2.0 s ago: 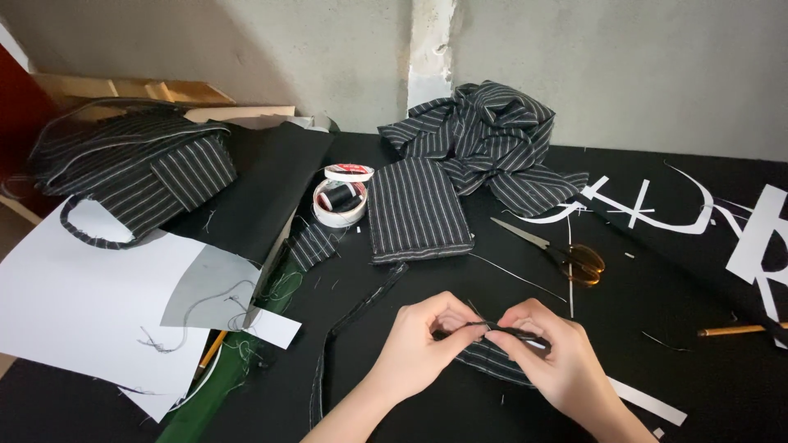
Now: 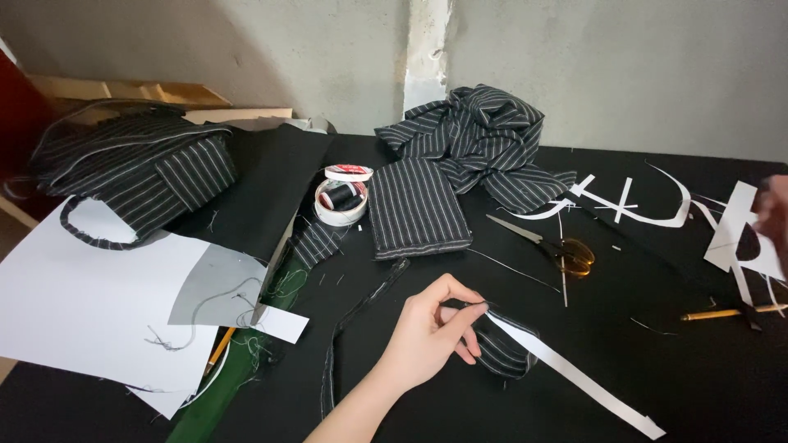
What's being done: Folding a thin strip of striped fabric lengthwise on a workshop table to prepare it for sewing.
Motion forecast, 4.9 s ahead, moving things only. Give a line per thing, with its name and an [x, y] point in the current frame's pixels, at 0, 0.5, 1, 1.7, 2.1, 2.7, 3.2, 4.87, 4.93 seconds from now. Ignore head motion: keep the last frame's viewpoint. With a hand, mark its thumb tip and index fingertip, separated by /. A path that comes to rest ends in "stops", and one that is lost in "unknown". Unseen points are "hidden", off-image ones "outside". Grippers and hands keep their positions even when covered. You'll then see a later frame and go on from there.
striped fabric strip with white insert: [505, 335] [506, 339] [509, 349] [501, 313] [526, 331] [503, 328] [497, 325] [474, 323] [476, 315]
left hand: [484, 309]/[479, 309] [485, 315]/[484, 311] [487, 319]/[489, 313] [487, 322]/[507, 325] [504, 381]/[490, 375] [498, 327]/[491, 341] [510, 335]/[501, 323] [494, 333]/[494, 314] [489, 327]/[490, 311]

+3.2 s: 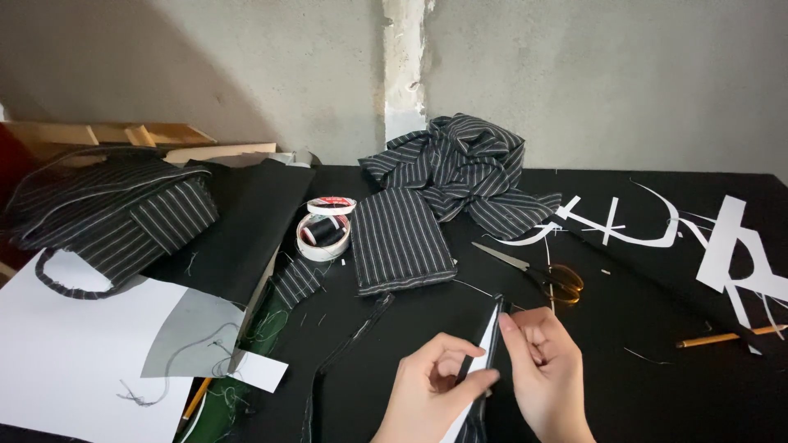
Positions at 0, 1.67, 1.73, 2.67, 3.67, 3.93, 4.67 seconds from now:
striped fabric strip with white insert: [483, 363] [458, 363] [460, 354] [450, 357] [455, 368] [454, 370] [444, 360]
left hand: [495, 374]/[486, 361] [476, 375]/[477, 353] [472, 368]/[472, 350] [466, 361]/[473, 353] [477, 369]/[478, 373] [480, 373]/[478, 370] [467, 359]/[468, 363]
right hand: [509, 320]/[512, 345] [494, 341]/[484, 341] [505, 334]/[498, 319] unknown

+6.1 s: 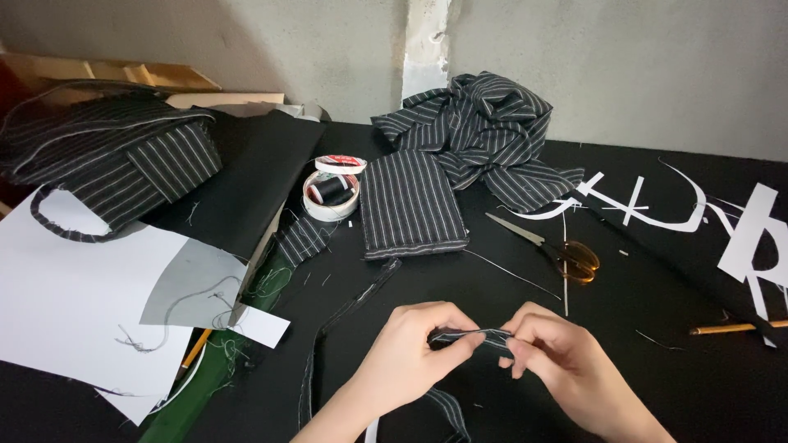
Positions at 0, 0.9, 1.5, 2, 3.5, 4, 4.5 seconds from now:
striped fabric strip with white insert: [461, 336] [454, 399] [448, 373] [439, 367] [461, 355] [453, 345] [484, 376]
sewing needle with thread: [505, 341] [486, 327] [478, 312] [459, 291] hidden hidden hidden
left hand: [481, 338]/[481, 341] [474, 334]/[464, 348] [472, 326]/[471, 325] [460, 312]/[458, 312] [495, 359]/[500, 361] [481, 346]/[485, 347] [500, 366]/[482, 346]
right hand: [510, 341]/[518, 377] [496, 337]/[502, 361] [488, 344]/[484, 343] [513, 337]/[522, 340] outside/[780, 291] [779, 295]/[747, 302] [510, 362]/[511, 361]

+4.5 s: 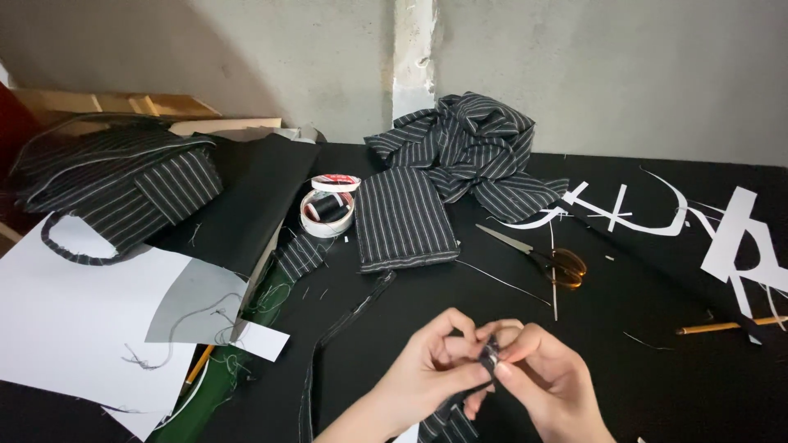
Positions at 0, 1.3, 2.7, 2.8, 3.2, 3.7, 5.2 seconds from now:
striped fabric strip with white insert: [474, 379] [482, 338] [484, 345] [484, 345] [483, 346] [492, 323] [482, 309]
left hand: [489, 369]/[471, 350] [466, 325]/[459, 324] [482, 340]/[482, 331] [482, 340]/[482, 332] [482, 340]/[479, 333] [473, 344]/[480, 337] [472, 343]/[475, 346]
right hand: [498, 365]/[498, 363] [569, 302]/[560, 318] [508, 346]/[512, 368] [507, 348]/[510, 368] [508, 349]/[510, 369] [502, 347]/[504, 358] [498, 357]/[487, 377]

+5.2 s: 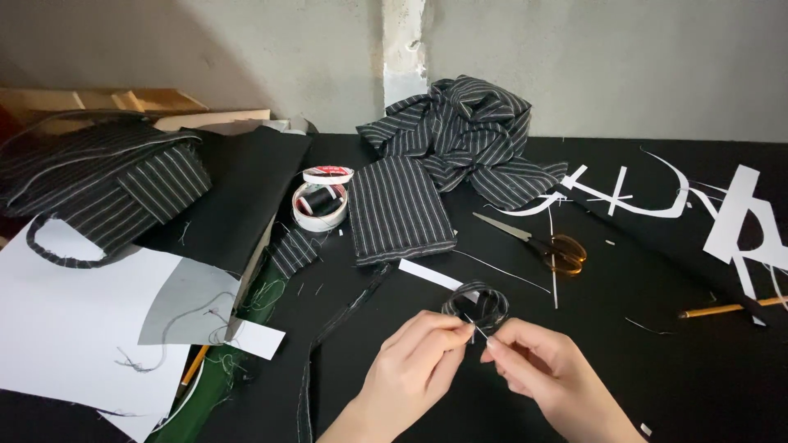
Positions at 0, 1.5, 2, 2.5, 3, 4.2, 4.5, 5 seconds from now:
striped fabric strip with white insert: [474, 302] [442, 329] [446, 311] [453, 323] [468, 350] [467, 358] [463, 344] [452, 329]
left hand: [464, 337]/[467, 339] [407, 301]/[405, 299] [410, 295]/[405, 294] [426, 308]/[423, 298] [450, 340]/[453, 333] [443, 340]/[443, 331] [440, 332]/[438, 322] [446, 323]/[438, 307]
right hand: [492, 348]/[482, 369] [761, 287]/[746, 302] unknown

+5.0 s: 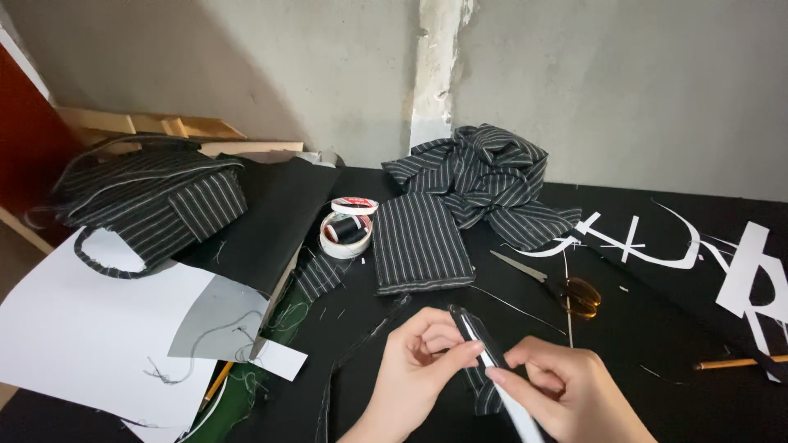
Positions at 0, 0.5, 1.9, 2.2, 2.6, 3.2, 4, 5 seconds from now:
striped fabric strip with white insert: [483, 353] [489, 372] [496, 359] [486, 352] [476, 348] [475, 364] [468, 358] [481, 369]
left hand: [480, 347]/[472, 331] [489, 358]/[473, 353] [502, 363]/[500, 366] [489, 352]/[492, 347] [486, 349]/[489, 343] [501, 369]/[502, 357] [482, 357]/[483, 366] [482, 366]/[485, 372]
right hand: [497, 374]/[509, 389] [510, 376]/[509, 357] [511, 353]/[522, 372] [487, 376]/[530, 384] [525, 372]/[540, 385] [520, 358]/[516, 367] [545, 342]/[516, 323] [513, 372]/[519, 396]

